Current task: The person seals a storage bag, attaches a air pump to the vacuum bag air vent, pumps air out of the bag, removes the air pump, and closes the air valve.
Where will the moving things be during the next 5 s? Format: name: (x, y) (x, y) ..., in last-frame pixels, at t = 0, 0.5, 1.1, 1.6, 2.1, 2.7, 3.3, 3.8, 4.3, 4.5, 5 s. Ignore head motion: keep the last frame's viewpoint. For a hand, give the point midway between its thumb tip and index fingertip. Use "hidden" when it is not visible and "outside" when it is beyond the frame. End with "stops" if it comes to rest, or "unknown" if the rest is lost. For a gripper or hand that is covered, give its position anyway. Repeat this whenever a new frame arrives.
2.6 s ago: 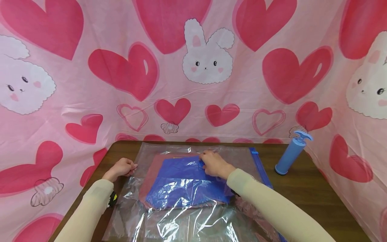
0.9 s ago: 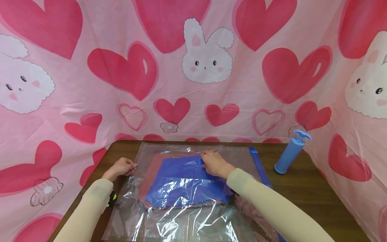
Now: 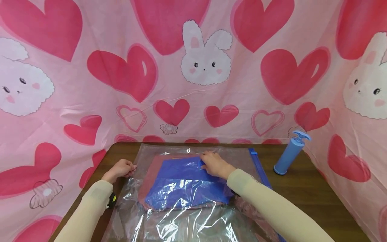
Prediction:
round blue valve cap: (203, 163) (203, 163) (203, 163) (205, 162) (209, 161) (216, 161) (225, 164) (231, 167) (236, 169) (237, 170) (245, 173)
right hand: (200, 165) (198, 164) (201, 164) (203, 163) (205, 163) (212, 162) (222, 167) (229, 168) (234, 170) (235, 171) (243, 174)

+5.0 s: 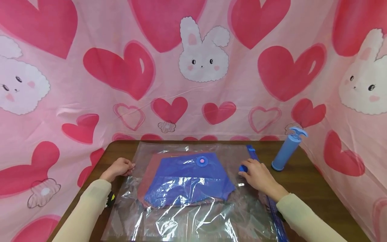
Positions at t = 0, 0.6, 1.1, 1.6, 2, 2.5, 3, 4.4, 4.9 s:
round blue valve cap: (243, 169) (252, 171) (262, 174) (271, 180) (279, 186) (285, 192) (287, 196) stops
right hand: (241, 171) (250, 173) (259, 176) (269, 182) (277, 187) (284, 195) (285, 199) (286, 199) (292, 177)

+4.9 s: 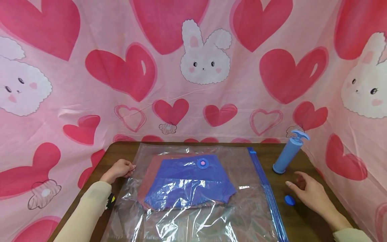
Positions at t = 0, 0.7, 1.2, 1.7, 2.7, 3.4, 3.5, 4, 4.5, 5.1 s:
light blue hand air pump: (289, 153) (289, 153) (289, 153) (288, 153) (287, 153) (284, 148) (282, 148) (271, 145) (262, 146) (254, 145)
right hand: (293, 180) (293, 152) (290, 152) (289, 153) (288, 153) (283, 149) (282, 149) (270, 148) (261, 149) (253, 148)

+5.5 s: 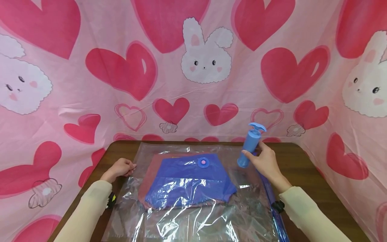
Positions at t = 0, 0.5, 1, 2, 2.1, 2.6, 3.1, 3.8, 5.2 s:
light blue hand air pump: (250, 145) (245, 146) (239, 145) (227, 144) (226, 143) (214, 142) (205, 144) stops
left hand: (132, 171) (133, 171) (132, 171) (132, 171) (132, 171) (132, 171) (132, 169) (138, 154) (206, 150)
right hand: (249, 148) (244, 149) (237, 148) (225, 147) (223, 147) (212, 146) (203, 146) (202, 146) (205, 133)

